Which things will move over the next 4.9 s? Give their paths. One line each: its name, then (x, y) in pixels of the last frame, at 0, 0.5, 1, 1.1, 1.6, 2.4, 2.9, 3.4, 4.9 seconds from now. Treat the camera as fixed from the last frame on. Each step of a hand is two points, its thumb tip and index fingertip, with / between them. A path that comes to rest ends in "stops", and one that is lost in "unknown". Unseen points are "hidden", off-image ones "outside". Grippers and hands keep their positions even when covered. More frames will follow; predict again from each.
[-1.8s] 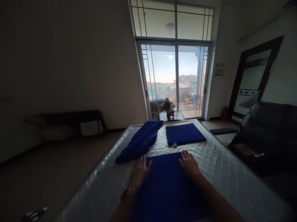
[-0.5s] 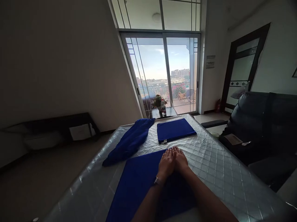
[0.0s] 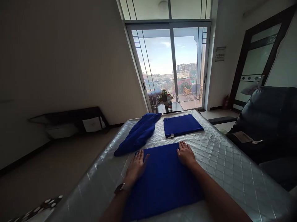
left hand: (148, 156)/(144, 151) (147, 156)/(141, 151) (146, 156)/(140, 151) (146, 156)/(140, 151) (146, 156)/(140, 151) (169, 160)/(165, 151) (145, 162)/(139, 155) (145, 162)/(139, 155) (162, 152)/(159, 147)
right hand: (177, 149)/(179, 142) (177, 149)/(179, 142) (177, 150)/(179, 143) (177, 152)/(179, 144) (177, 157)/(180, 148) (179, 157)/(181, 148) (179, 157)/(180, 148) (178, 157)/(180, 149) (178, 149)/(180, 142)

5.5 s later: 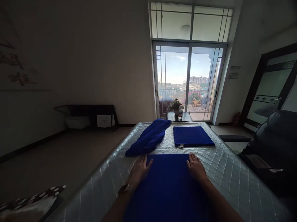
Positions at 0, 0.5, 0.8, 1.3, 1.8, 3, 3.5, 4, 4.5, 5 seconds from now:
left hand: (153, 160)/(146, 155) (152, 161)/(146, 155) (152, 160)/(145, 155) (191, 175)/(188, 164) (158, 175)/(152, 165) (154, 174)/(147, 166) (198, 197)/(196, 177) (152, 200)/(150, 181) (150, 202)/(144, 184) (202, 211)/(198, 187)
right hand: (188, 162)/(190, 154) (189, 167)/(191, 159) (189, 170)/(191, 162) (190, 171)/(191, 162) (190, 170)/(192, 161) (192, 188)/(193, 175) (193, 192)/(188, 179) (193, 189)/(193, 176) (193, 199)/(194, 183) (197, 210)/(194, 192)

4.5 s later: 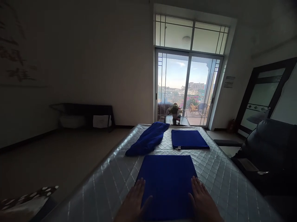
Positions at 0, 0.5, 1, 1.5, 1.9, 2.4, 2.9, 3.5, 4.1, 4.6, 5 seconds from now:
left hand: (149, 197)/(144, 181) (196, 204)/(193, 183) (150, 202)/(149, 186) (148, 206)/(145, 187) (147, 206)/(146, 188) (193, 175)/(190, 166) (154, 168)/(149, 161) (154, 166)/(147, 161) (154, 168)/(147, 161) (189, 169)/(186, 161) (150, 159)/(145, 156)
right hand: (188, 194)/(190, 181) (191, 205)/(189, 190) (189, 205)/(190, 189) (189, 204)/(188, 188) (185, 175)/(187, 166) (187, 177)/(186, 167) (187, 174)/(188, 166) (184, 165)/(186, 158) (184, 162)/(186, 156) (186, 164)/(186, 157) unknown

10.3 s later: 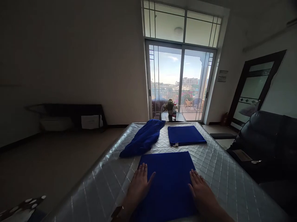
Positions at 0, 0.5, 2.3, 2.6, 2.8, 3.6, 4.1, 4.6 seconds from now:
left hand: (154, 175)/(147, 165) (180, 189)/(177, 173) unknown
right hand: (189, 184)/(189, 173) (191, 193)/(190, 179) (185, 170)/(186, 161) (186, 171)/(187, 162) (187, 173)/(185, 164) (186, 171)/(187, 163) (183, 159)/(184, 153) (184, 159)/(185, 152)

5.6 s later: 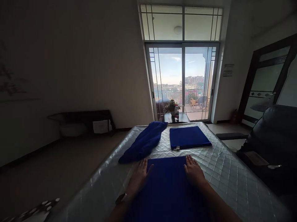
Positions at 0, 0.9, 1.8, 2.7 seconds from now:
left hand: (153, 166)/(148, 160) (152, 167)/(145, 161) (171, 168)/(168, 160) (149, 177)/(148, 168)
right hand: (185, 165)/(186, 157) (186, 169)/(186, 159) (186, 174)/(187, 164) (186, 174)/(187, 164)

